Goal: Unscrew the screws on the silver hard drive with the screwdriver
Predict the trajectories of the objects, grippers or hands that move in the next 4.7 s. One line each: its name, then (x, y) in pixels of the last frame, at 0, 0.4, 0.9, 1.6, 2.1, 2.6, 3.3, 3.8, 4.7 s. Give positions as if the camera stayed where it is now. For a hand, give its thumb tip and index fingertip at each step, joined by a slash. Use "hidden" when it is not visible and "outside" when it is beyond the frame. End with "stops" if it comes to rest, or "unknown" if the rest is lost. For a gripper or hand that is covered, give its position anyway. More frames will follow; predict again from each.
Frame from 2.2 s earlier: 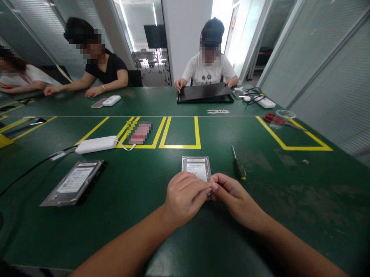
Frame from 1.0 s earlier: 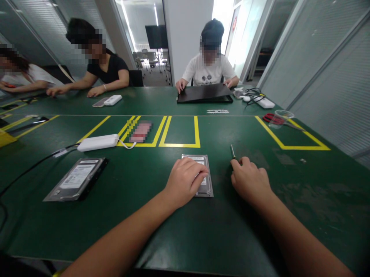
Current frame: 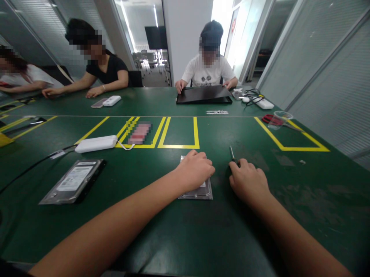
black and yellow screwdriver: (235, 160) (234, 160) (235, 159) (229, 149) (222, 158) (206, 152) (212, 160) (213, 160) (210, 158)
left hand: (208, 173)/(207, 176) (207, 173)/(207, 176) (209, 188)/(206, 187) (210, 200)/(209, 183) (209, 200)/(208, 184) (209, 200)/(208, 184) (210, 198)/(212, 188) (209, 200)/(211, 192) (209, 200)/(211, 192)
right hand: (234, 173)/(233, 169) (234, 173)/(233, 169) (239, 170)/(233, 167) (239, 154)/(242, 145) (244, 144)/(240, 141) (221, 135)/(224, 134) (225, 140)/(228, 138) (219, 147)/(221, 135) (216, 148)/(217, 138)

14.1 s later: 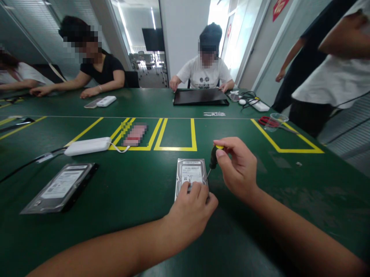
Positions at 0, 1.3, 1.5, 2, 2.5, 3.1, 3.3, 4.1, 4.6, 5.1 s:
right hand: (220, 151)/(214, 145) (222, 151)/(216, 146) (220, 152)/(216, 147) (218, 152)/(217, 147) (217, 153)/(216, 147) (212, 153)/(221, 151) (215, 151)/(220, 149) (220, 150)/(217, 142) (219, 151)/(217, 143) (217, 152)/(215, 145)

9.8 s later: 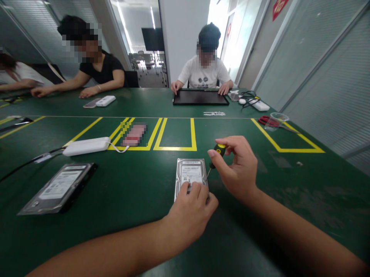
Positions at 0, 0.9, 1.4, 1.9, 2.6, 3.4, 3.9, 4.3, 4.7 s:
right hand: (214, 151)/(216, 143) (213, 151)/(219, 145) (214, 151)/(217, 144) (219, 152)/(218, 142) (218, 152)/(216, 143) (217, 152)/(218, 143) (220, 151)/(217, 143) (222, 151)/(215, 139) (218, 151)/(216, 143)

